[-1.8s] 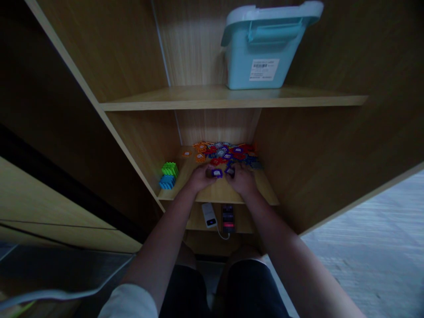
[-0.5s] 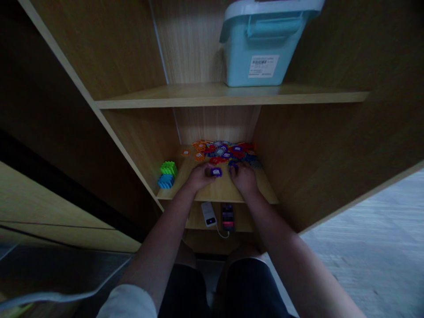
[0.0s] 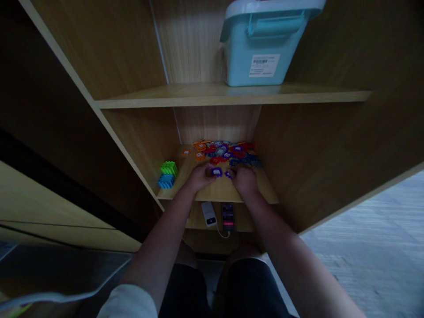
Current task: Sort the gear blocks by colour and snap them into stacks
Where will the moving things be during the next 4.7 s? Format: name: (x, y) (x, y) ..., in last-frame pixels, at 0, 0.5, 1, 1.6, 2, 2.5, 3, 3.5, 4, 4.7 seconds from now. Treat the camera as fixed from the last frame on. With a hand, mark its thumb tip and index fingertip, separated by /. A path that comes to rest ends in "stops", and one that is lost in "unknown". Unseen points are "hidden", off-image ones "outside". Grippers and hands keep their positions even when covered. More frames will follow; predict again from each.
purple gear block: (230, 174) (230, 174) (233, 168) (229, 170) (224, 172) (224, 173) (220, 169) (220, 168) stops
left hand: (215, 178)/(215, 169) (215, 178)/(215, 169) (216, 178)/(215, 169) (217, 179)/(217, 169) (225, 183)/(220, 160) (225, 180)/(225, 169) (223, 176)/(222, 167) (221, 173)/(219, 165) stops
right hand: (230, 171)/(235, 171) (225, 172)/(237, 171) (232, 169)/(234, 169) (231, 167)/(233, 166) (226, 170)/(227, 167) (226, 169)/(228, 165) (225, 170)/(226, 165) (224, 169)/(225, 166) stops

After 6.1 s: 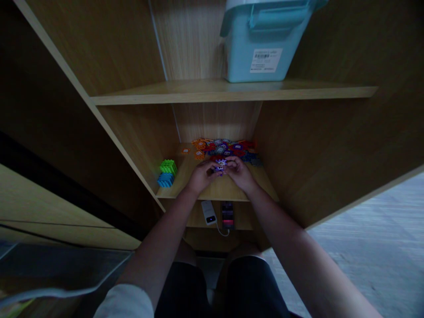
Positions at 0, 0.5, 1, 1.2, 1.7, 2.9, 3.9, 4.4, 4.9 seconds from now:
left hand: (222, 173)/(220, 168) (217, 167)/(216, 166) (213, 170)/(216, 167) (210, 169)/(214, 165) (213, 175)/(215, 166) (210, 173)/(213, 166) (207, 170)/(210, 166) stops
right hand: (223, 167)/(226, 161) (219, 171)/(219, 163) (219, 174)/(216, 170) (220, 174)/(217, 170) (220, 175)/(217, 169) (228, 171)/(224, 166) stops

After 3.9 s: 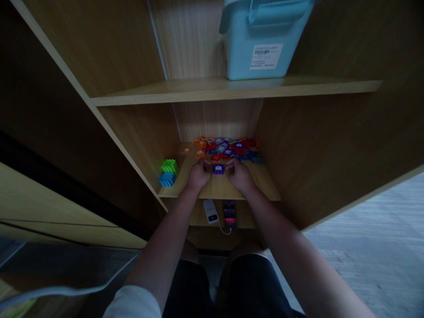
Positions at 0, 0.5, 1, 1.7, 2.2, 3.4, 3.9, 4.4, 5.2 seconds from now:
left hand: (208, 169)/(211, 165) (208, 168)/(210, 164) (208, 169)/(211, 165) (212, 170)/(212, 163) (216, 175)/(216, 163) (217, 174)/(216, 163) (216, 175)/(216, 164) (215, 174)/(216, 164) (213, 171)/(214, 164)
right hand: (232, 171)/(227, 165) (231, 171)/(226, 165) (231, 171)/(226, 165) (226, 171)/(225, 163) (223, 173)/(222, 162) (223, 174)/(221, 163) (223, 173)/(222, 163) (224, 172)/(223, 163) (229, 168)/(226, 163)

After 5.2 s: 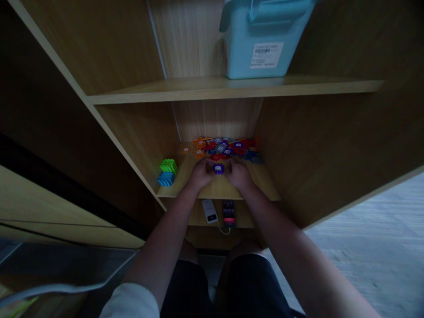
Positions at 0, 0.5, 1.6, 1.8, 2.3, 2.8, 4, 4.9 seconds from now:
purple gear block: (227, 151) (227, 151) (210, 156) (210, 158) (214, 162) (218, 167) stops
left hand: (212, 171)/(213, 164) (207, 168)/(210, 164) (208, 160)/(207, 154) (206, 160)/(205, 153) (210, 163)/(210, 157) (203, 162)/(206, 159) (206, 164)/(208, 163) (206, 165)/(209, 163)
right hand: (228, 168)/(225, 163) (227, 164)/(226, 157) (218, 173)/(208, 167) (219, 169)/(213, 163) (217, 169)/(215, 164) (220, 171)/(221, 164) (220, 173)/(221, 164) (229, 156)/(233, 151)

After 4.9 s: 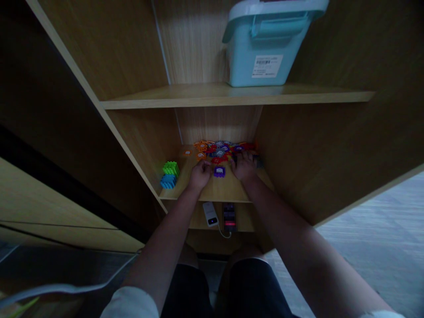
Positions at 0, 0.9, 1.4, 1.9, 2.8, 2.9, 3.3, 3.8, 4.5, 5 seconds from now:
purple gear block: (238, 150) (220, 153) (219, 164) (220, 167) stops
left hand: (208, 167)/(211, 166) (213, 165)/(210, 153) (216, 169)/(218, 164) (217, 170)/(220, 166) (209, 167)/(211, 166) (209, 168)/(212, 166) stops
right hand: (231, 159)/(235, 154) (226, 169)/(219, 157) (224, 171)/(222, 166) (224, 172)/(223, 168) (223, 174)/(223, 170) stops

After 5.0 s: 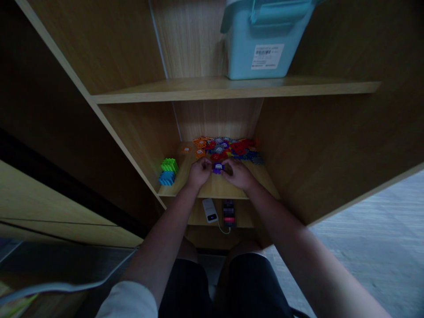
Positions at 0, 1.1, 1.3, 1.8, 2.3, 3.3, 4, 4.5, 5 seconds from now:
purple gear block: (225, 144) hidden hidden (229, 142) (227, 153) (216, 159) (218, 163) stops
right hand: (222, 172)/(221, 166) (221, 148)/(222, 152) (221, 148)/(221, 151) (231, 142)/(228, 142) (233, 155)/(230, 152) (218, 165)/(219, 159) (220, 168)/(223, 162) stops

